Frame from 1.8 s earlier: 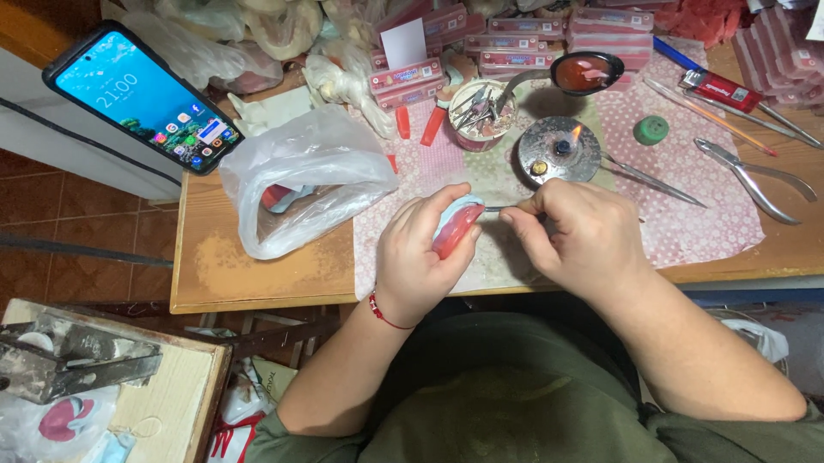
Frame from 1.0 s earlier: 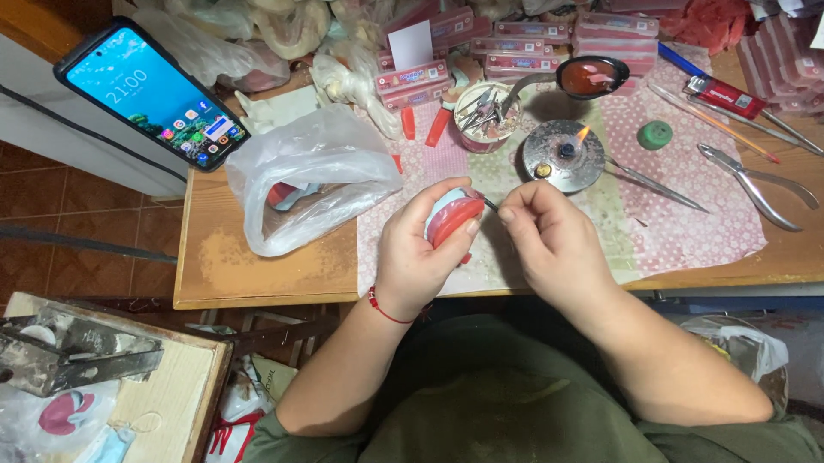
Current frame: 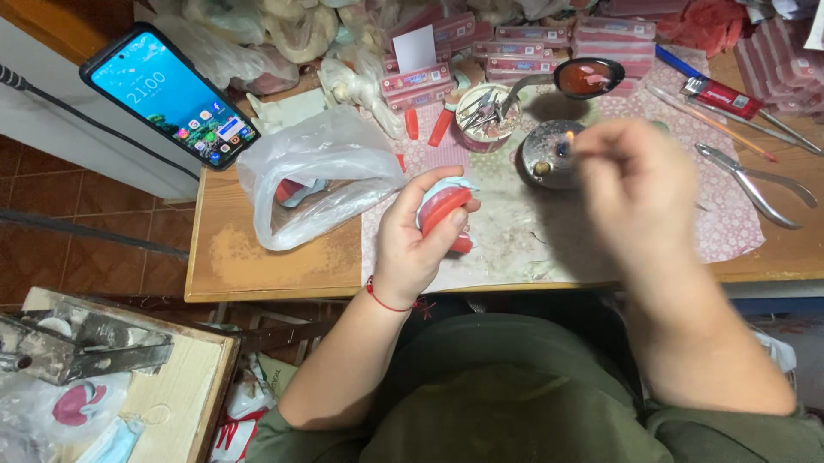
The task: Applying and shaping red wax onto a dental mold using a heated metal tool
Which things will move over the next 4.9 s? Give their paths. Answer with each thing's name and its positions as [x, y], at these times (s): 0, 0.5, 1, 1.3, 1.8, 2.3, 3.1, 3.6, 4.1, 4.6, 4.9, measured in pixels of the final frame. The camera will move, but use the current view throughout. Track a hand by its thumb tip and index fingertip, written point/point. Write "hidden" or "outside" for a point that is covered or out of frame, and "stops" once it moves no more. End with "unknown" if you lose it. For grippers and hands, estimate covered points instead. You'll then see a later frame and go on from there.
dental mold with red wax rim: [445, 210] [445, 210] [463, 206] [470, 196] [476, 201] [475, 204] [475, 210] [469, 206] [470, 206] [465, 204] [462, 204]
flat metal scalpel: [593, 110] [648, 53] [572, 158] [526, 223] [528, 223] [497, 196] [498, 206] [494, 207] stops
left hand: [462, 214]/[456, 174] [457, 209]/[456, 179] [472, 239]/[464, 160] [484, 233]/[456, 151] [488, 245]/[462, 161] [475, 237]/[468, 170] [485, 245]/[484, 192] [480, 245]/[475, 181] [483, 252]/[475, 190] [480, 250]/[467, 184] [479, 249]/[466, 182]
right hand: [590, 157]/[581, 149] [626, 65]/[613, 52] [662, 97]/[654, 101] [495, 234]/[492, 214] [497, 237]/[499, 220] [496, 232]/[506, 207] [492, 244]/[535, 218] [484, 236]/[531, 216] [483, 236]/[529, 214] [476, 233]/[527, 213] [474, 232]/[528, 216]

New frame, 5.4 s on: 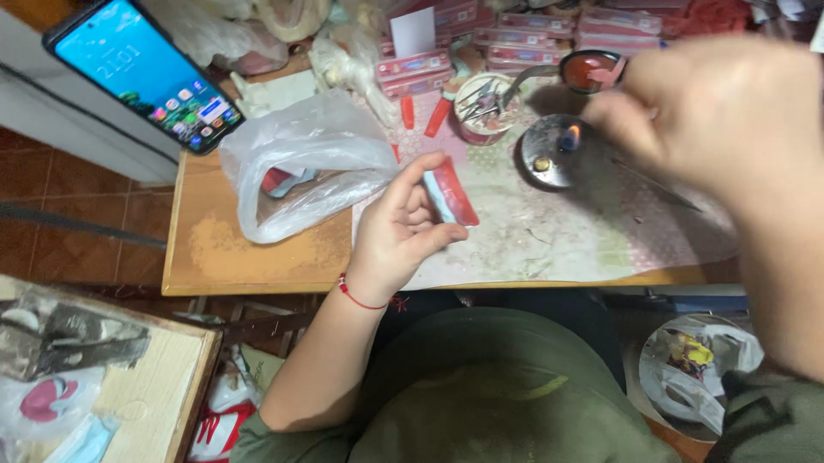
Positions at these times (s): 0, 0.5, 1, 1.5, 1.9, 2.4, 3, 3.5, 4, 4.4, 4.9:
dental mold with red wax rim: [449, 194] [443, 195] [447, 204] [446, 205] [442, 202] [447, 202] [454, 212] [453, 209] [445, 205] [437, 200] [440, 198]
flat metal scalpel: [481, 202] [475, 197] [468, 193] [471, 201] [479, 199] [480, 200] [481, 201] [476, 203] [474, 211] [553, 130] [646, 36]
left hand: [467, 235]/[442, 158] [447, 216]/[430, 156] [456, 237]/[445, 179] [458, 240]/[444, 180] [448, 227]/[435, 172] [456, 229]/[438, 170] [466, 248]/[452, 187] [468, 250]/[452, 188] [460, 240]/[441, 181] [436, 215]/[422, 169] [439, 211]/[425, 169]
right hand: [587, 101]/[663, 112] [613, 52]/[707, 68] [465, 240]/[512, 202] [463, 235]/[510, 208] [473, 223]/[515, 207] [621, 47]/[679, 55] [475, 242]/[521, 210] [469, 237]/[516, 209] [465, 226]/[502, 214] [606, 78]/[672, 77] [619, 55]/[712, 62]

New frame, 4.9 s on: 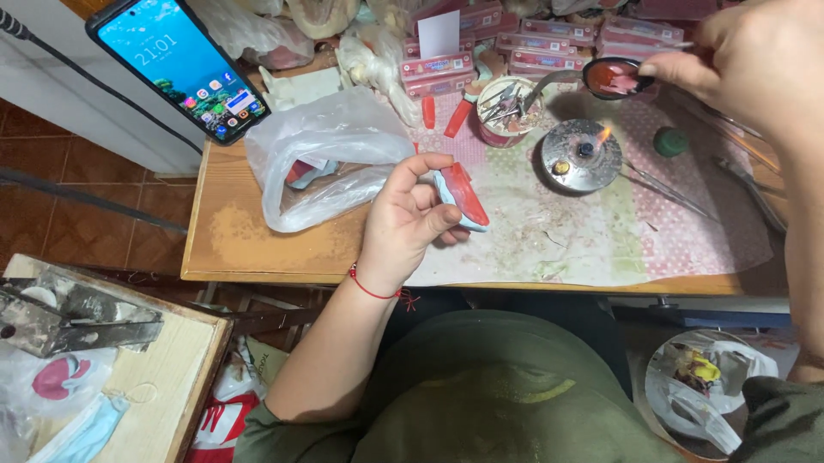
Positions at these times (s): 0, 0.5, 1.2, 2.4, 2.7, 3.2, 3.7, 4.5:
dental mold with red wax rim: [460, 195] [427, 175] [420, 180] [464, 207] [464, 210] [462, 208] [459, 205] [454, 199]
flat metal scalpel: [669, 46] hidden hidden [482, 195] [482, 200] [484, 206] [484, 212] [485, 219]
left hand: [459, 207]/[446, 166] [411, 190]/[405, 144] [406, 205]/[400, 147] [463, 228]/[452, 174] [465, 230]/[456, 177] [464, 225]/[454, 176] [460, 220]/[451, 174] [453, 211]/[442, 167]
right hand: [641, 64]/[734, 73] [623, 134]/[630, 103] [588, 170]/[570, 160] [476, 265]/[526, 200] [474, 265]/[522, 201] [471, 261]/[516, 206] [467, 257]/[519, 215] [465, 246]/[517, 223]

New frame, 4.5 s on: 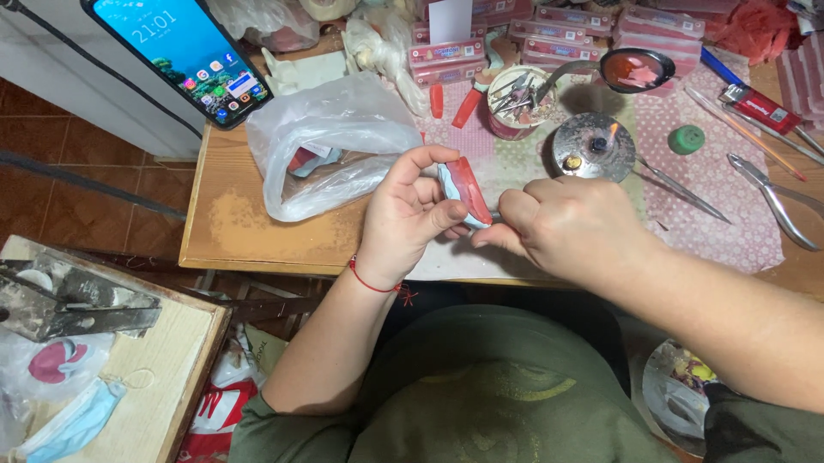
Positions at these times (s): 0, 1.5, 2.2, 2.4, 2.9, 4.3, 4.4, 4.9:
dental mold with red wax rim: [465, 193] [461, 173] [463, 181] [459, 186] [473, 193] [441, 163] [431, 159] [506, 97]
flat metal scalpel: [496, 215] hidden hidden [733, 13] [606, 231] [657, 211] stops
thin metal wax spatula: [682, 192] [682, 192] [682, 192] [682, 192] [682, 192] [689, 186] [684, 186] [683, 218]
left hand: [464, 206]/[453, 159] [485, 223]/[441, 122] [485, 222]/[448, 137] [486, 217]/[437, 123] [510, 224]/[453, 132] [476, 209]/[420, 112] [466, 200]/[411, 113] [507, 117]/[494, 42]
right hand: [473, 242]/[528, 220] [678, 48]/[734, 46] [669, 57]/[740, 42] [741, 29]/[754, 42] [617, 233]/[605, 226] [687, 200]/[704, 191] [700, 199]/[703, 202] [672, 231]/[683, 190]

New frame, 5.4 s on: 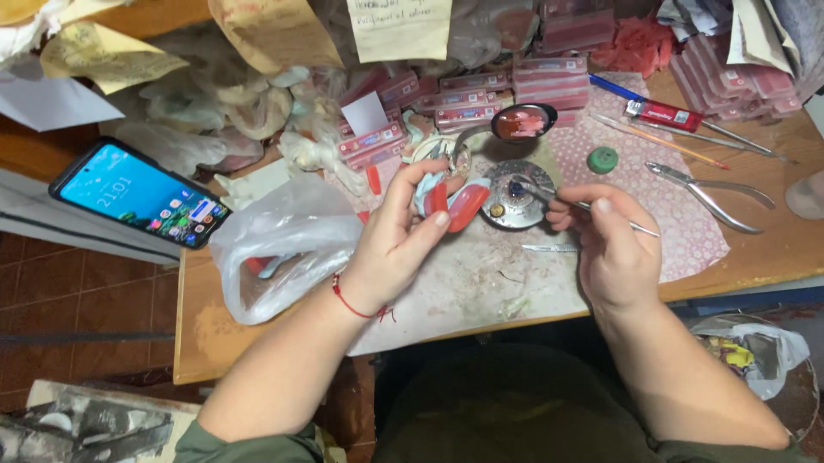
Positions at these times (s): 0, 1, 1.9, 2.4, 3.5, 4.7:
thin metal wax spatula: [587, 207] [592, 203] [588, 205] [593, 199] [620, 237] [594, 168]
right hand: [597, 203]/[566, 193] [602, 198]/[579, 192] [606, 201]/[579, 193] [612, 193]/[591, 190] [577, 247]/[591, 240] [607, 157]/[583, 158]

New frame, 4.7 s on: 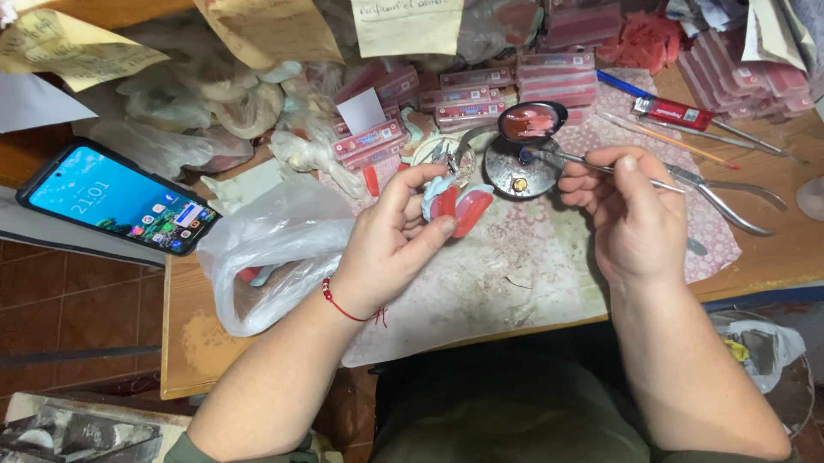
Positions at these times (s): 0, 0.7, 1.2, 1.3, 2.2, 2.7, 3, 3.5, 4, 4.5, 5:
thin metal wax spatula: [605, 170] [598, 169] [620, 169] [610, 157] [589, 195] [570, 224] [570, 220] [602, 173] stops
left hand: [449, 221]/[442, 174] [454, 229]/[446, 179] [456, 231]/[444, 177] [456, 230]/[446, 177] [459, 236]/[449, 184] [458, 236]/[446, 183] [457, 234]/[445, 183] [453, 228]/[442, 177] stops
right hand: [622, 159]/[594, 160] [617, 159]/[587, 160] [633, 162]/[616, 160] [629, 149]/[611, 151] [609, 193]/[588, 185] [572, 221]/[552, 217] [581, 218]/[560, 215] [616, 166]/[599, 164] stops

